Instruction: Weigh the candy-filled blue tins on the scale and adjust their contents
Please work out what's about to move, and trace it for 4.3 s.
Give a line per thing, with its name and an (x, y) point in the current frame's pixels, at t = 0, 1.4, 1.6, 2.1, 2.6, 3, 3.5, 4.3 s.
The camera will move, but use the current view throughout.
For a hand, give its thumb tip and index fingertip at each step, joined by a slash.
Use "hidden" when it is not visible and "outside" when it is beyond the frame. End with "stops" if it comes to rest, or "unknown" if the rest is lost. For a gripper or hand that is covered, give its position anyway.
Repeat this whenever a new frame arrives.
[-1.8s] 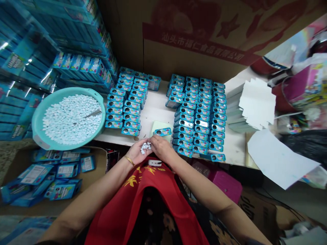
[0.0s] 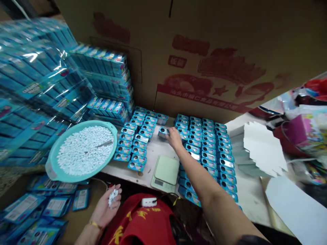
blue candy tin: (163, 132) (164, 124) stops
handful of white candies: (113, 197) (131, 197) (128, 198) (129, 200) (135, 198) (139, 212) (139, 208) (122, 197)
left hand: (117, 190)/(118, 187) (134, 187)/(137, 187) (131, 189)/(134, 187) (131, 191)/(135, 188) (138, 190)/(142, 187) (144, 203)/(150, 194) (143, 200)/(148, 195) (126, 189)/(129, 185)
right hand: (167, 136)/(166, 130) (179, 176)/(177, 171) (181, 176)/(179, 173) (172, 178)/(172, 178) (173, 179)/(171, 174) (146, 210)/(146, 210) (173, 175)/(170, 171) (172, 180)/(169, 167)

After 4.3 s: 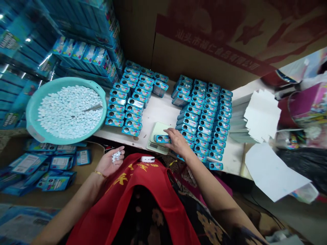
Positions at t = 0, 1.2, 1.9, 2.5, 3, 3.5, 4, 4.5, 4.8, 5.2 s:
blue candy tin: (162, 139) (159, 92) stops
blue candy tin: (182, 98) (160, 128) (168, 135) stops
handful of white candies: (117, 157) (123, 157) (131, 163) (145, 150) (147, 145) (136, 164) (145, 149) (138, 151) (126, 155) (126, 157)
left hand: (120, 151)/(123, 147) (127, 149)/(129, 147) (133, 153)/(132, 156) (149, 143)/(151, 142) (149, 140)/(153, 139) (140, 155)/(142, 156) (149, 142)/(155, 141) (140, 145)/(145, 142) (128, 150)/(132, 145) (129, 153)/(132, 146)
right hand: (166, 143)/(163, 132) (167, 131)/(165, 132) (136, 160)/(133, 158) (152, 147)/(148, 146) (162, 138)/(158, 135) (141, 165)/(139, 162) (159, 144)/(156, 141) (171, 134)/(166, 134) (187, 136)/(183, 134) (178, 136)/(178, 130)

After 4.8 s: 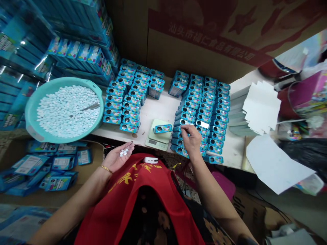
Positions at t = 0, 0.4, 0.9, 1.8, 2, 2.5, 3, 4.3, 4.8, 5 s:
handful of white candies: (124, 152) (125, 153) (136, 151) (138, 141) (128, 146) (126, 153) (133, 155) hidden hidden hidden
left hand: (126, 147)/(130, 142) (127, 150)/(130, 143) (138, 142)/(146, 138) (143, 132)/(148, 130) (133, 139)/(136, 136) (130, 146)/(132, 145) (135, 144)/(142, 144) (87, 127)/(91, 126) (87, 117)/(83, 116) unknown
right hand: (184, 129)/(180, 128) (175, 130)/(174, 124) (140, 153)/(136, 150) (161, 129)/(158, 127) (170, 128)/(168, 125) (172, 131)/(170, 128) (141, 156)/(137, 153) (168, 130)/(164, 127) (178, 138)/(174, 135) (182, 141)/(178, 138)

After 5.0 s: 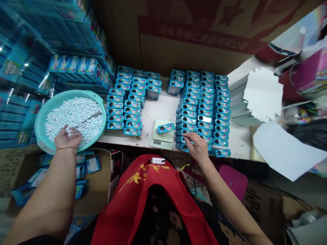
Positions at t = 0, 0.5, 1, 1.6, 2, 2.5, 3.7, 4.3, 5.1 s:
handful of white candies: hidden (131, 149) (145, 148) (148, 138) (136, 149) (134, 153) (146, 143) (132, 153) (129, 155)
right hand: (185, 138)/(181, 136) (145, 158)/(141, 153) (151, 148)/(147, 146) (161, 130)/(158, 128) (177, 127)/(172, 125) (174, 131)/(172, 122) (164, 130)/(159, 128) (179, 126)/(174, 126) (169, 130)/(165, 122)

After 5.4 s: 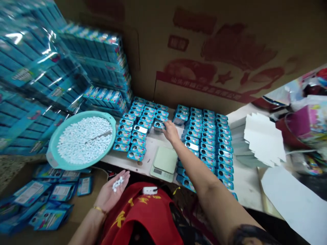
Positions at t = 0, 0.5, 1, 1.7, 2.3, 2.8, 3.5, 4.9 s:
blue candy tin: (180, 117) (180, 117) (163, 156) (168, 157) stops
handful of white candies: (118, 184) (116, 187) (138, 175) (133, 192) (144, 182) (140, 185) hidden hidden
left hand: (120, 178)/(124, 170) (118, 179)/(120, 172) (138, 167)/(145, 164) (139, 179)/(147, 177) (147, 173)/(153, 172) (143, 174)/(150, 172) (141, 173)/(150, 173) (135, 174)/(140, 173)
right hand: (163, 130)/(162, 124) (180, 120)/(178, 120) (168, 160)/(164, 159) (137, 195)/(135, 192) (162, 164)/(158, 162) (149, 182)/(146, 178) (141, 193)/(137, 192) (146, 190)/(143, 192)

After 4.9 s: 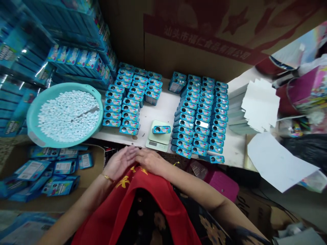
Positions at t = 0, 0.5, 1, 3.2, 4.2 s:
handful of white candies: hidden hidden hidden (131, 161) (136, 152)
left hand: (127, 147)/(133, 146) (95, 128)/(88, 127) unknown
right hand: (139, 160)/(137, 161) (167, 133)/(163, 131) (174, 140)/(170, 138) (137, 161)/(135, 160) (166, 129)/(165, 128)

